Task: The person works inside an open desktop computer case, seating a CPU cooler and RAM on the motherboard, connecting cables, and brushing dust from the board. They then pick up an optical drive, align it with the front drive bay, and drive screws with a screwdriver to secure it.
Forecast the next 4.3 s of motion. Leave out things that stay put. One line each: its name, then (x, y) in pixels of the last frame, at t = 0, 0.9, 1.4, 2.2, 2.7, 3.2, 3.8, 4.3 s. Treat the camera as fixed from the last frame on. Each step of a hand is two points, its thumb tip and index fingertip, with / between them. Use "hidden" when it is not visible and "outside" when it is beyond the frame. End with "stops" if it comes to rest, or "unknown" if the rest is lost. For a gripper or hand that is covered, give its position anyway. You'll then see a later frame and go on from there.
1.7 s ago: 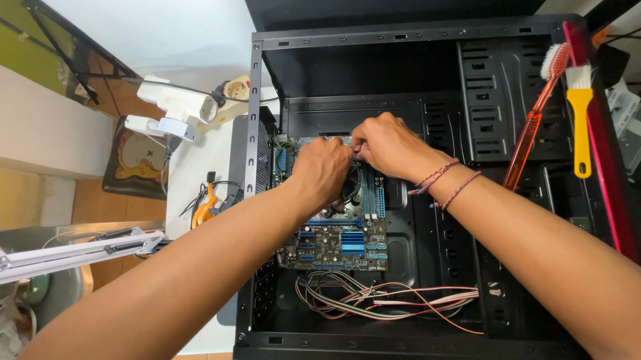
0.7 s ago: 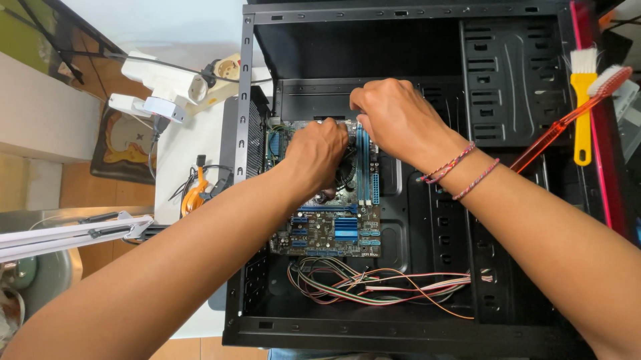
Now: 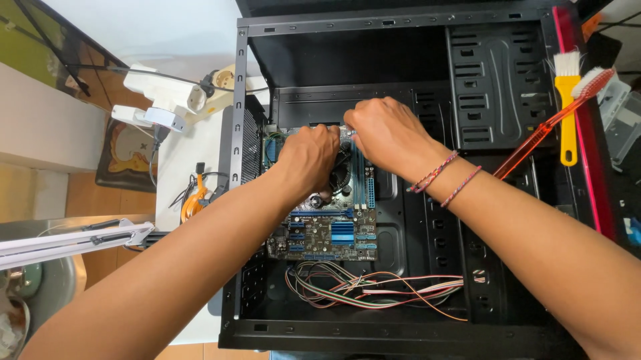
CPU fan cable with white connector: (346, 133) (349, 142) (347, 139) (341, 128) (346, 134) (315, 131) (305, 130) (295, 128)
left hand: (328, 198)/(320, 139) (327, 196)/(325, 157) (327, 194)/(327, 158) (323, 204)/(324, 139) (320, 197)/(324, 136) (282, 133)/(294, 126) (265, 118)/(277, 115) (246, 90)/(254, 70)
right hand: (359, 134)/(361, 130) (355, 144)/(357, 145) (351, 141)/(352, 139) (357, 137)/(351, 130) (356, 144)/(353, 133) (326, 145)/(322, 131) (297, 212)/(287, 197) (294, 154)/(294, 125)

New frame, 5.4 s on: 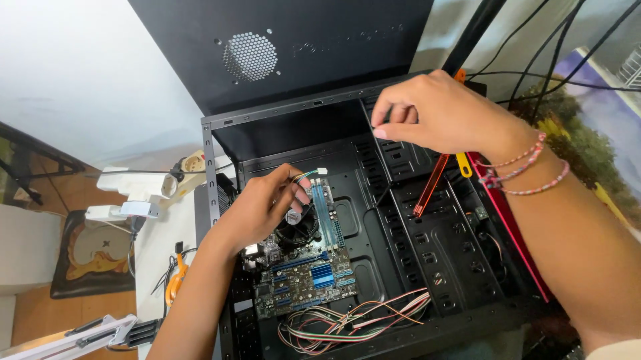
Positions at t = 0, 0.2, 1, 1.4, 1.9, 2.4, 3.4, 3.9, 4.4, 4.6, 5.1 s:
red toothbrush: (439, 170) (439, 170) (346, 123) (326, 151) (325, 147) (325, 148) (323, 143) (319, 141) (319, 142) (315, 148) (311, 155)
CPU fan cable with white connector: (309, 174) (310, 180) (298, 171) (286, 167) (285, 174) (291, 176) (286, 178) stops
left hand: (293, 188)/(302, 188) (297, 194)/(304, 191) (289, 172)/(289, 183) (279, 171)/(283, 172) (281, 174)/(289, 170) (282, 180)/(292, 176) (278, 182)/(295, 174) (276, 182)/(294, 175) (274, 181)/(291, 173) (272, 186)/(289, 179) (285, 181)/(282, 182)
right hand: (379, 133)/(380, 127) (413, 149)/(428, 151) (346, 133)/(339, 95) (318, 158)/(315, 151) (316, 170)/(311, 162) (315, 176)/(305, 163) (314, 173)/(308, 162) (319, 168)/(316, 158) (318, 175)/(320, 165) (316, 175)/(316, 166) (312, 180)/(311, 170)

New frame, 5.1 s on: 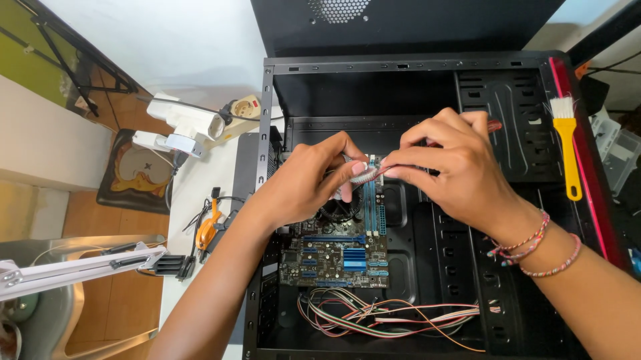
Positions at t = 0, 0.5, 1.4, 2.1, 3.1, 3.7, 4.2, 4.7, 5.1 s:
red toothbrush: (427, 150) (434, 147) (512, 156) (489, 221) stops
yellow-handled paintbrush: (568, 147) (568, 147) (568, 147) (580, 125) (436, 137) (414, 149) (412, 153) (415, 146) (411, 147)
CPU fan cable with white connector: (361, 163) (367, 162) (373, 184) (374, 196) (370, 156) (362, 158) stops
left hand: (363, 166)/(356, 166) (364, 166)/(364, 166) (379, 186)/(374, 183) (378, 196)/(371, 194) (368, 165)/(374, 149) (356, 164)/(369, 129) (360, 163)/(370, 130) (354, 161)/(370, 139) (354, 160)/(369, 135)
right hand: (391, 172)/(393, 161) (395, 171)/(395, 159) (488, 135)/(505, 129) (544, 129)/(587, 102) (431, 144)/(413, 120) (409, 158)/(401, 145) (412, 162)/(405, 152) (409, 156)/(406, 147) (405, 152)/(398, 145)

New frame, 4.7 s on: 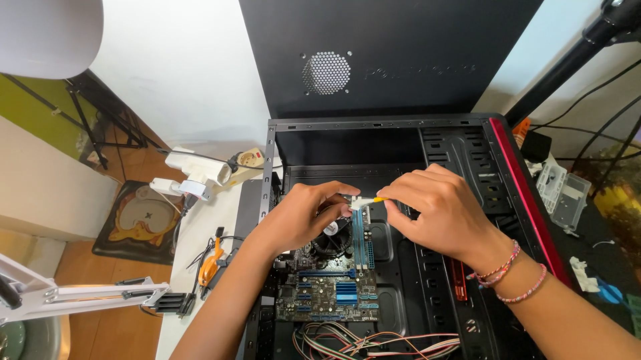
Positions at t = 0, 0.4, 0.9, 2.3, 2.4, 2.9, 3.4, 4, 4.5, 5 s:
yellow-handled paintbrush: (391, 198) (388, 199) (386, 192) (393, 201) (396, 196) (396, 203) (400, 184) (396, 187) (461, 155) (465, 174)
left hand: (343, 209)/(356, 190) (342, 208)/(354, 187) (338, 207)/(356, 181) (348, 206)/(348, 192) (349, 203)/(345, 198) (348, 204)/(343, 198) (344, 195)/(342, 194) (345, 195)/(342, 194) (343, 197)/(342, 193) (345, 204)/(342, 197)
right hand: (388, 205)/(385, 197) (385, 202)/(379, 195) (387, 199)/(376, 189) (386, 204)/(386, 193) (386, 199)/(386, 191) (385, 199)/(391, 200) (389, 188)/(395, 184) (386, 190)/(395, 185) (452, 151)/(459, 155) (459, 174)/(468, 167)

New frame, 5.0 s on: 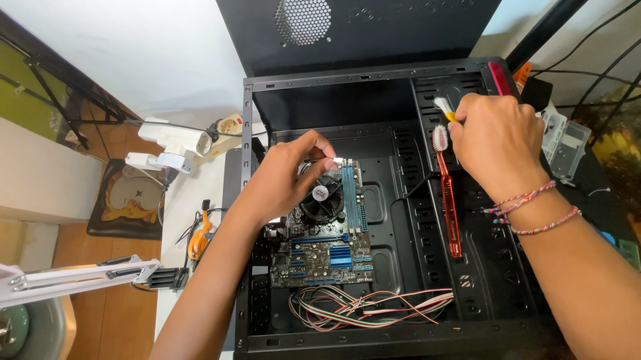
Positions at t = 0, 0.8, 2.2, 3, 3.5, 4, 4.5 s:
yellow-handled paintbrush: (460, 126) (461, 141) stops
CPU fan cable with white connector: (332, 162) (334, 169) (320, 152) (324, 150) (323, 157) stops
left hand: (330, 163)/(328, 155) (334, 174)/(334, 164) (300, 166)/(304, 163) (313, 164)/(308, 162) (305, 170)/(304, 159) stops
right hand: (454, 126)/(464, 118) (336, 181)/(350, 175) (333, 148)/(328, 145) (338, 151)/(336, 150) (335, 158)/(331, 154) (337, 157)/(333, 156) (337, 161)/(335, 159)

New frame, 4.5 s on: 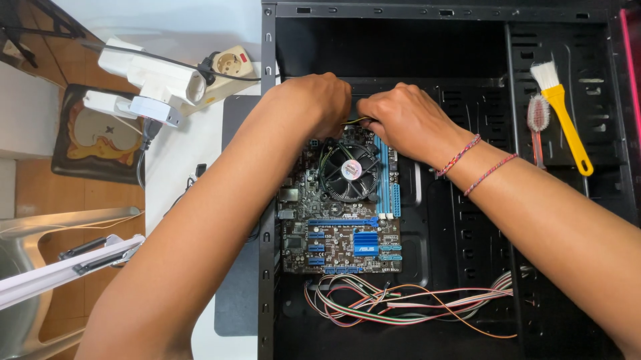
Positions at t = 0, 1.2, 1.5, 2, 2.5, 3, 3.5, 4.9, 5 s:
CPU fan cable with white connector: (356, 120) (357, 120) (357, 120) (357, 123) (358, 123) (361, 125) (364, 122) (360, 132) (360, 132)
left hand: (332, 133)/(326, 121) (334, 130)/(328, 116) (333, 133)/(327, 119) (328, 128)/(325, 118) (330, 127)/(324, 117) (341, 141)/(344, 125) (347, 138)/(345, 125) (367, 121)/(347, 110) (364, 119)/(350, 108)
right hand: (373, 124)/(371, 122) (374, 126)/(379, 120) (373, 126)/(378, 119) (372, 128)/(379, 124) (371, 124)/(377, 122) (376, 127)/(379, 124) (382, 116)/(385, 123) (513, 133)/(545, 141) (559, 151)/(591, 153)

